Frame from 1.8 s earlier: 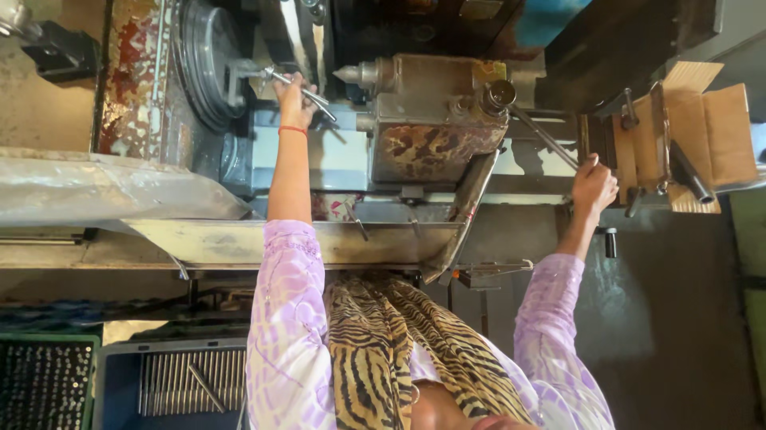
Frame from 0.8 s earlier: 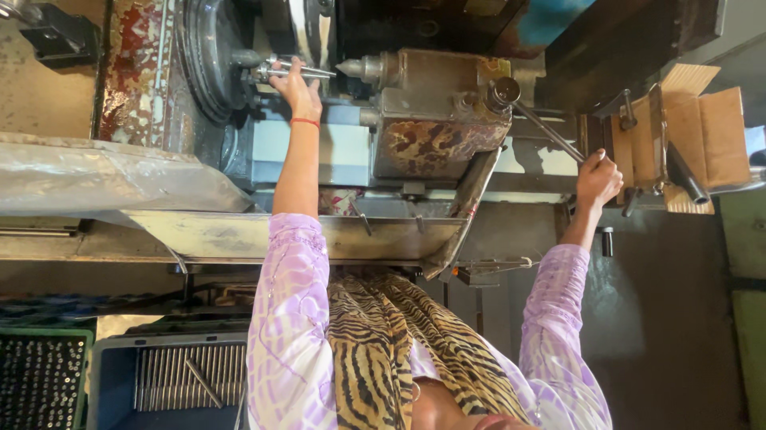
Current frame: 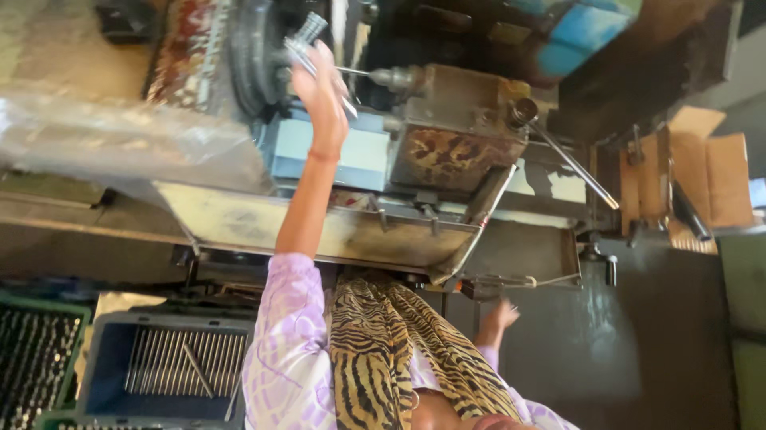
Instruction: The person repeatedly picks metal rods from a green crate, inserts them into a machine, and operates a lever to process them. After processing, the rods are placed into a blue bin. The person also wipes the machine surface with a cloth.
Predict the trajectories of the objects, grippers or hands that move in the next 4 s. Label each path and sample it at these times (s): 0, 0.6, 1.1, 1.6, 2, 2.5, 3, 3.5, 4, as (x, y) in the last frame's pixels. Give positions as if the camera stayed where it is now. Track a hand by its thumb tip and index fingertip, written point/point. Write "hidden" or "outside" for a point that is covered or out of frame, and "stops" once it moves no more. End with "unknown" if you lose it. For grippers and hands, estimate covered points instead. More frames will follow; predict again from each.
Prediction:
steel rod: (326, 84) (268, 229) (236, 268) (233, 284) (252, 259) (290, 285) hidden hidden hidden
ring-shaped metal clamp: (300, 42) (269, 227) (237, 268) (235, 281) (246, 245) (315, 197) (331, 204) (333, 221) (331, 252)
left hand: (319, 51)/(321, 63) (286, 221)/(269, 228) (245, 246)/(255, 262) (233, 257)/(243, 279) (256, 241)/(264, 239) (296, 286)/(296, 276) (288, 277)/(288, 275) (282, 404)/(284, 406) (292, 365)/(294, 363)
right hand: (527, 286)/(511, 286) (413, 228)/(408, 225) (263, 241)/(268, 253) (260, 246)/(253, 258) (264, 229)/(262, 223) (342, 193)/(341, 189) (354, 199)/(353, 196) (353, 216)/(352, 211) (352, 251)/(350, 244)

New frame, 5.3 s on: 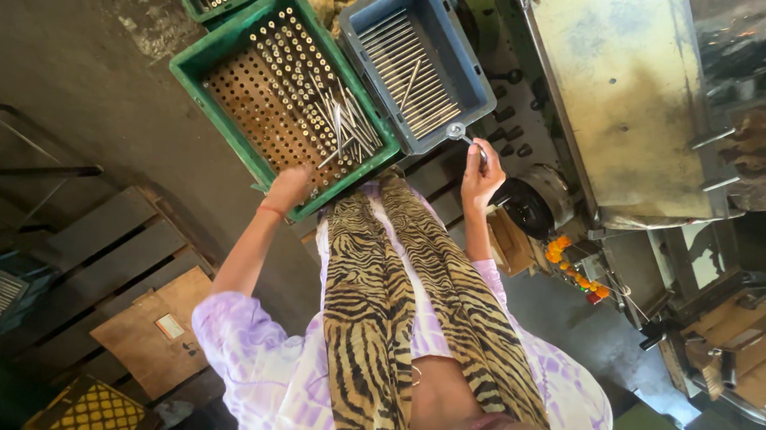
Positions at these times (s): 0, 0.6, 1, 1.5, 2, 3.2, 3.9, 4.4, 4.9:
metal lever handle: outside outside outside outside outside outside outside outside (730, 259)
steel rod: hidden hidden hidden (298, 179) (436, 133) (519, 174) (503, 171) (528, 164) (601, 65)
ring-shaped metal clamp: (458, 131) (453, 146) (445, 147) (428, 152) (451, 132) (527, 181) (551, 168) (569, 162) (635, 22)
left hand: (308, 182)/(309, 182) (309, 190)/(308, 194) (308, 190)/(307, 192) (305, 179)/(296, 182) (441, 141)/(452, 117) (529, 194)/(527, 184) (537, 179)/(537, 171) (560, 181)/(557, 172) (659, 29)/(646, 12)
right hand: (473, 147)/(476, 142) (467, 161)/(471, 156) (457, 163)/(462, 158) (439, 167)/(444, 162) (466, 157)/(464, 148) (519, 205)/(519, 209) (517, 219)/(513, 217) (542, 207)/(532, 219) (710, 285)/(706, 303)

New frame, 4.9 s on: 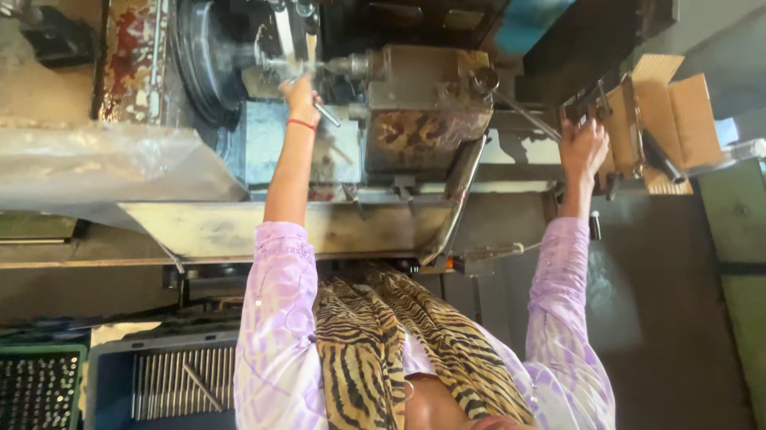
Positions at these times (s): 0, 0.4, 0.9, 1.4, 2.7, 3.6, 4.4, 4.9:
steel rod: (297, 64) (289, 76) (304, 84) (291, 89) (273, 170) (229, 270) (216, 283) (261, 277)
steel rod: (321, 109) (303, 106) (314, 82) (301, 84) (295, 50) hidden hidden hidden
ring-shaped metal clamp: (291, 84) (279, 84) (286, 62) (270, 75) (249, 48) hidden hidden hidden
ring-shaped metal clamp: (262, 57) (258, 73) (272, 64) (257, 81) (273, 166) (230, 270) (214, 284) (276, 231)
left hand: (311, 59)/(293, 61) (290, 60)/(274, 54) (302, 51)/(285, 51) (291, 63)/(266, 64) (294, 163)/(292, 172) (239, 248)/(245, 269) (212, 253)/(231, 264) (262, 260)/(249, 252)
right hand: (564, 108)/(581, 116) (567, 139)/(567, 160) (579, 134)/(576, 154) (580, 132)/(577, 150) (496, 247)/(483, 248) (266, 246)/(267, 260) (228, 265)/(222, 261) (312, 226)/(308, 217)

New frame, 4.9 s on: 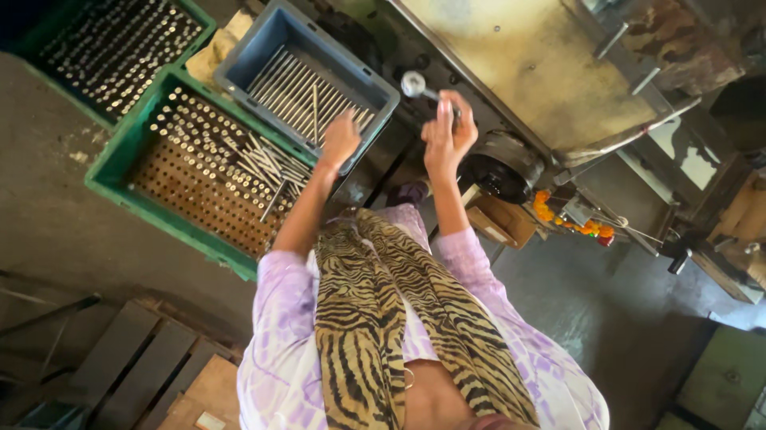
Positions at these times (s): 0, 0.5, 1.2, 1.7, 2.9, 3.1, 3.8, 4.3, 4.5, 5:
steel rod: hidden hidden hidden hidden hidden hidden hidden (346, 162) (392, 147) (421, 140)
ring-shaped metal clamp: (415, 85) (444, 154) (421, 158) (428, 158) (421, 152) (418, 153) (401, 155) (394, 127) (404, 122) (425, 137)
left hand: (363, 110)/(357, 95) (268, 222)/(262, 223) (265, 232)/(255, 234) (277, 236)/(271, 233) (267, 233)/(267, 236) (248, 240)/(245, 245) (256, 245)/(247, 246) (340, 123)/(348, 131) (406, 139)/(405, 109) (437, 147)/(435, 130)
right hand: (446, 104)/(445, 96) (463, 168)/(464, 162) (439, 171)/(440, 164) (446, 169)/(447, 163) (439, 163)/(441, 156) (435, 164)/(436, 158) (417, 168)/(420, 160) (419, 142)/(416, 134) (431, 138)/(429, 131) (457, 155)/(449, 152)

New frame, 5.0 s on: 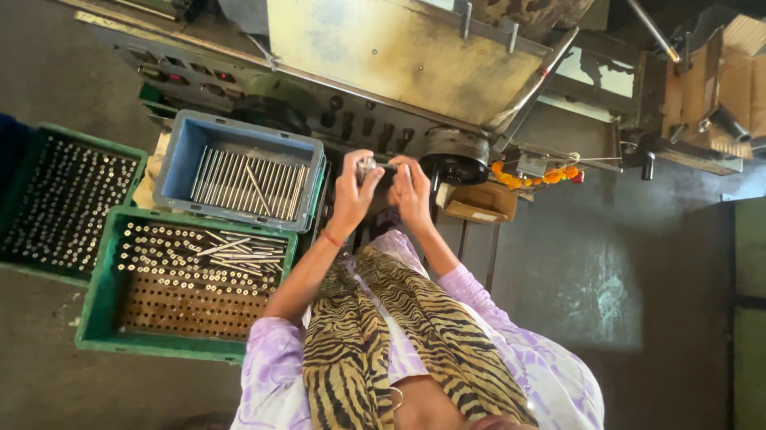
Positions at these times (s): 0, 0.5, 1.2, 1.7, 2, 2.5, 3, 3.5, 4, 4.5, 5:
metal lever handle: (653, 30) (653, 30) (653, 30) (653, 30) (653, 30) (653, 30) (627, 49) (615, 62) (619, 55) (621, 51) (625, 50)
steel rod: hidden hidden hidden hidden hidden hidden outside (376, 3) outside (371, 5) outside
steel rod: (363, 171) (372, 183) (391, 186) (393, 198) (386, 186) (393, 115) outside outside outside outside outside
ring-shaped metal clamp: (367, 166) (380, 165) (398, 175) (401, 178) (395, 167) (414, 75) outside outside outside outside outside
left hand: (380, 171)/(371, 157) (394, 166)/(387, 166) (407, 182)/(400, 176) (411, 184)/(403, 181) (406, 177)/(397, 178) (407, 115)/(402, 114) outside outside outside outside outside
right hand: (404, 168)/(396, 169) (405, 183)/(407, 184) (411, 197)/(415, 192) (430, 214)/(453, 210) (423, 201)/(435, 210) (470, 135)/(479, 143) (643, 91)/(641, 112) (636, 123)/(624, 143) (649, 122)/(634, 143) (641, 126)/(629, 144) (632, 138)/(622, 154)

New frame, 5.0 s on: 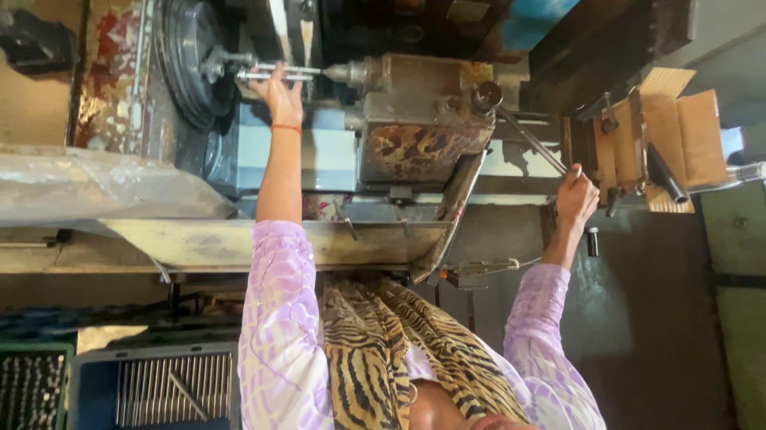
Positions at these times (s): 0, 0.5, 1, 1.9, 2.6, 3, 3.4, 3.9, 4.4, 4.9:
steel rod: (281, 76) (277, 70) (237, 202) (234, 279) (230, 275) (208, 268) (242, 268) (232, 261) (221, 290) (232, 262)
ring-shaped metal clamp: (243, 75) (234, 34) (238, 199) (226, 287) (197, 303) (171, 301) (198, 271) (232, 264) (221, 290) (220, 253)
micrometer gauge: (403, 226) (403, 226) (403, 226) (217, 345) (236, 330) (288, 274) (438, 110) (426, 128) stops
left hand: (280, 51)/(246, 49) (261, 34)/(256, 45) (258, 187)/(255, 202) (205, 272)/(199, 259) (178, 284)/(175, 268) (143, 296)/(148, 289) (197, 254)/(210, 248) (240, 242)/(245, 255) (226, 263)/(231, 287) (240, 248)/(250, 246)
right hand: (576, 158)/(571, 173) (491, 263)/(488, 266) (487, 190)/(490, 188) (249, 270)/(260, 266) (267, 256)/(271, 260) (325, 204)/(326, 213) (434, 64)/(452, 72) (277, 241)/(276, 247) (249, 252)/(242, 261) (244, 234)/(241, 229)

